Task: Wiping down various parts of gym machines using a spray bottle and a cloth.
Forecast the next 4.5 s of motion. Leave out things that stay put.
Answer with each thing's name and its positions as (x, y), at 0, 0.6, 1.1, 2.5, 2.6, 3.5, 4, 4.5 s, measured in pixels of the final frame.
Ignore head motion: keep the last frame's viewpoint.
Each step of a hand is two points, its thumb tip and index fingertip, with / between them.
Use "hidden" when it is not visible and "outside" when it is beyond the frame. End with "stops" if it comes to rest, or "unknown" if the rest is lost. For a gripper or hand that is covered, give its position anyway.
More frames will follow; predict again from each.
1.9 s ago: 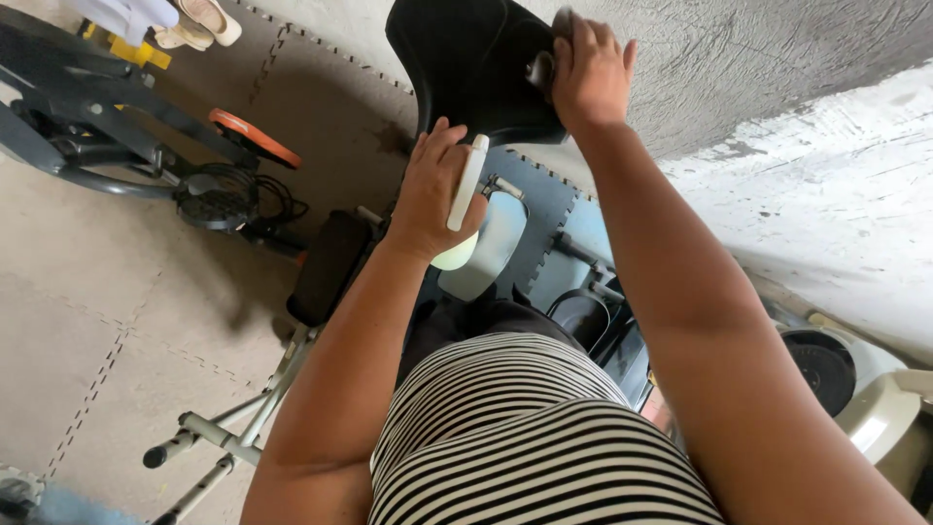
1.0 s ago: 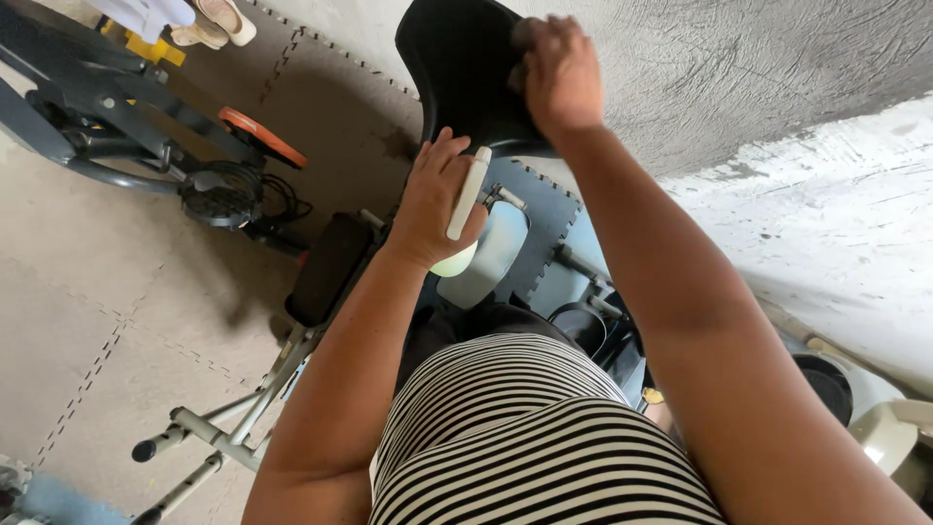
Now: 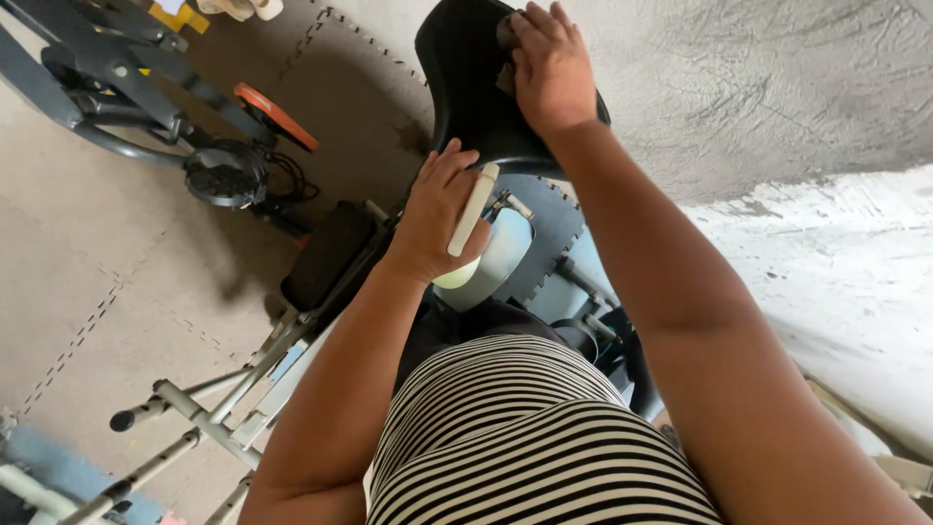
spray bottle with white trigger and pale yellow body: (464, 246) (469, 243) (458, 233) (414, 283) (410, 296) outside outside outside
gray and pink cloth: (512, 52) (440, 78) (438, 132) (490, 5) (499, 31) (121, 523) outside outside
left hand: (482, 218)/(483, 175) (489, 218)/(489, 173) (464, 206)/(460, 161) (420, 257)/(410, 217) (416, 268)/(406, 227) outside outside outside
right hand: (519, 57)/(510, 20) (466, 96)/(445, 83) (443, 118)/(445, 121) (501, 23)/outside (510, 52)/(502, 13) (112, 507)/(69, 522) outside outside

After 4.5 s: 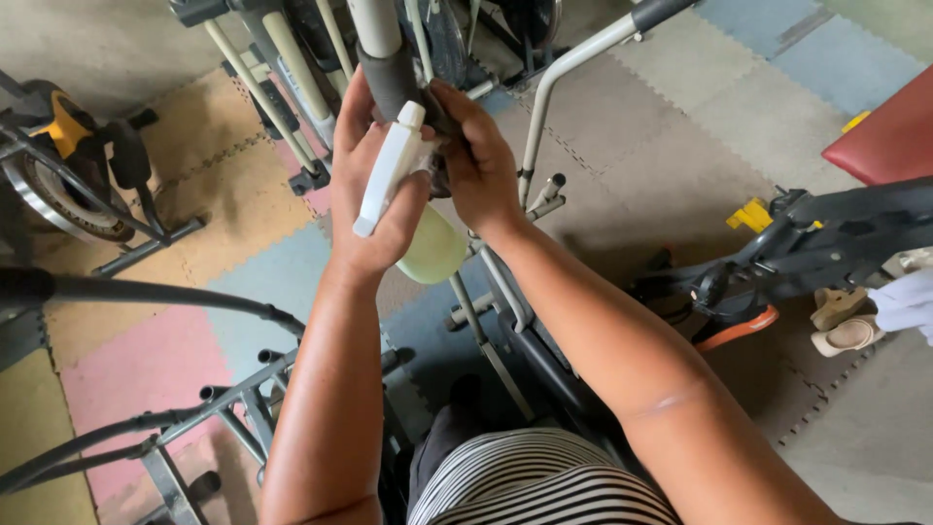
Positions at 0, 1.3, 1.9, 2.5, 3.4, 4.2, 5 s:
spray bottle with white trigger and pale yellow body: (415, 214) (413, 187) (418, 188) (425, 182) (386, 250) (380, 283) (397, 268)
gray and pink cloth: (442, 146) (456, 107) (470, 135) (475, 162) (415, 102) (439, 110) (488, 118)
left hand: (414, 180)/(427, 128) (420, 160)/(405, 84) (428, 163)/(409, 89) (432, 162)/(414, 93) (385, 219)/(405, 180) (383, 256)/(403, 209) (405, 235)/(428, 184)
right hand: (457, 138)/(442, 85) (459, 119)/(460, 86) (469, 141)/(477, 115) (472, 179)/(481, 158) (416, 107)/(428, 21) (410, 118)/(430, 81) (468, 125)/(475, 99)

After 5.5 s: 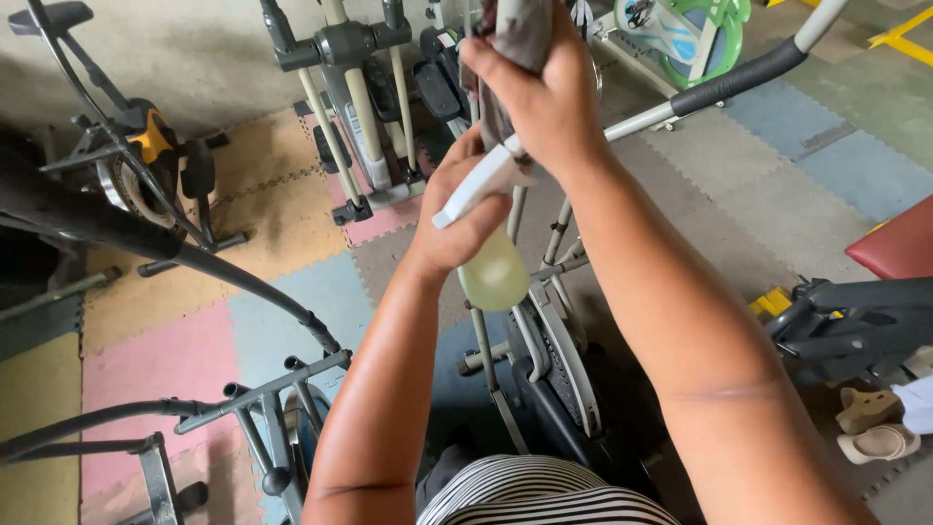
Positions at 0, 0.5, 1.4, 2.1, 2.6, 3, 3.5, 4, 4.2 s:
spray bottle with white trigger and pale yellow body: (490, 238) (471, 270) (440, 244) (479, 271) (493, 333) (495, 324) (508, 314) (514, 308) (525, 334)
gray and pink cloth: (510, 58) (512, 107) (530, 167) (609, 316) (583, 374) (553, 285) (573, 342) (566, 311) (593, 403)
left hand: (500, 208)/(523, 174) (483, 241)/(507, 214) (457, 225)/(477, 209) (494, 268)/(513, 257) (512, 327)/(523, 313) (509, 317)/(514, 306) (523, 312)/(531, 306) (526, 306)/(533, 295) (539, 332)/(548, 325)
right hand: (477, 49)/(502, 23) (505, 130)/(492, 117) (523, 176)/(529, 157) (624, 298)/(629, 322) (587, 365)/(591, 375) (532, 292)/(547, 280) (557, 349)/(566, 332) (547, 325)/(560, 308) (578, 406)/(593, 400)

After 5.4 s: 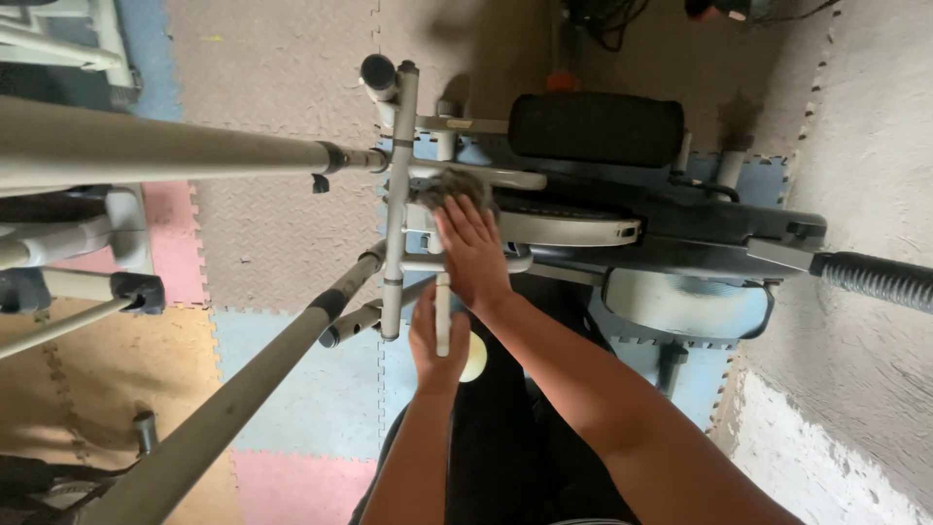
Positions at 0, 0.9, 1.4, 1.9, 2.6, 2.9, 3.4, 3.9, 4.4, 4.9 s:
spray bottle with white trigger and pale yellow body: (456, 340) (464, 329) (514, 331) (460, 304) (482, 310) (489, 314) (438, 363) (452, 358) (455, 364) (511, 347)
gray and pink cloth: (458, 198) (468, 210) (630, 216) (423, 152) (441, 167) (544, 172) (417, 265) (500, 268) (432, 268) (590, 266)
left hand: (457, 313)/(443, 286) (464, 304)/(452, 275) (513, 306)/(500, 277) (452, 285)/(437, 257) (477, 286)/(462, 257) (484, 293)/(470, 264) (428, 340)/(412, 315) (447, 335)/(432, 308) (450, 343)/(436, 315) (515, 326)/(508, 297)
right hand: (460, 244)/(444, 209) (487, 257)/(465, 228) (626, 239)/(631, 209) (447, 191)/(425, 165) (452, 184)/(438, 173) (560, 188)/(548, 176) (426, 289)/(413, 279) (509, 289)/(501, 285) (448, 286)/(439, 281) (591, 282)/(589, 269)

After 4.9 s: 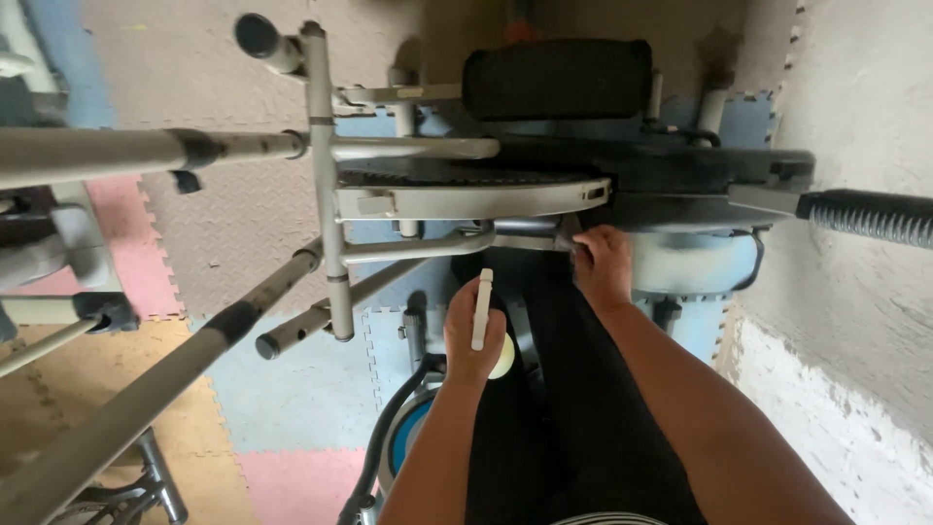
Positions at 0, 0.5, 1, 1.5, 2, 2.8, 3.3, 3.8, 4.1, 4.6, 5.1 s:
spray bottle with white trigger and pale yellow body: (488, 335) (486, 320) (505, 309) (525, 310) (605, 314) (636, 301) (646, 294) (633, 279) (586, 272) (583, 293) (526, 292)
gray and pink cloth: (571, 236) (530, 234) (588, 229) (660, 232) (735, 234) (720, 211) (655, 160) (658, 158) (528, 153) (643, 170) (388, 148)
left hand: (490, 312)/(480, 281) (493, 298)/(487, 267) (511, 290)/(507, 259) (533, 294)/(532, 264) (616, 297)/(611, 266) (649, 277)/(634, 245) (651, 272)/(638, 242) (638, 253)/(624, 222) (591, 249)/(580, 221) (586, 262)/(573, 236) (521, 268)/(496, 239)
right hand: (574, 253)/(570, 240) (517, 248)/(515, 225) (572, 235)/(596, 209) (512, 253)/(510, 232) (713, 247)/(732, 224) (720, 234)/(725, 202) (648, 187)/(625, 163) (661, 173)/(645, 148) (538, 162)/(521, 145) (655, 184)/(636, 166) (402, 159)/(387, 116)

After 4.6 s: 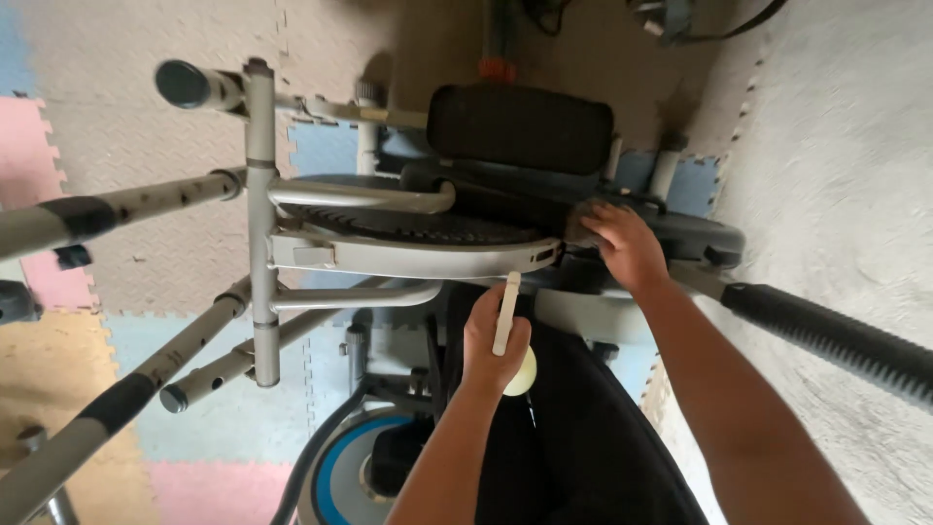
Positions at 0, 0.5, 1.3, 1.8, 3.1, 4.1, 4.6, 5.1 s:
spray bottle with white trigger and pale yellow body: (512, 344) (455, 341) (417, 361) (387, 376) (407, 463) (190, 473) (133, 467) (103, 486)
gray and pink cloth: (586, 223) (325, 179) (298, 219) (308, 174) (350, 315) (83, 393) outside outside
left hand: (518, 315)/(510, 285) (452, 316)/(431, 284) (403, 333)/(378, 304) (372, 356)/(343, 332) (385, 443)/(352, 428) (168, 454)/(103, 428) (99, 451)/(32, 409) (48, 472)/outside
right hand: (595, 238)/(580, 218) (340, 192)/(326, 148) (338, 220)/(301, 198) (323, 204)/(302, 204) (359, 307)/(344, 299) (90, 412)/(47, 374) outside (33, 441)/(12, 422)

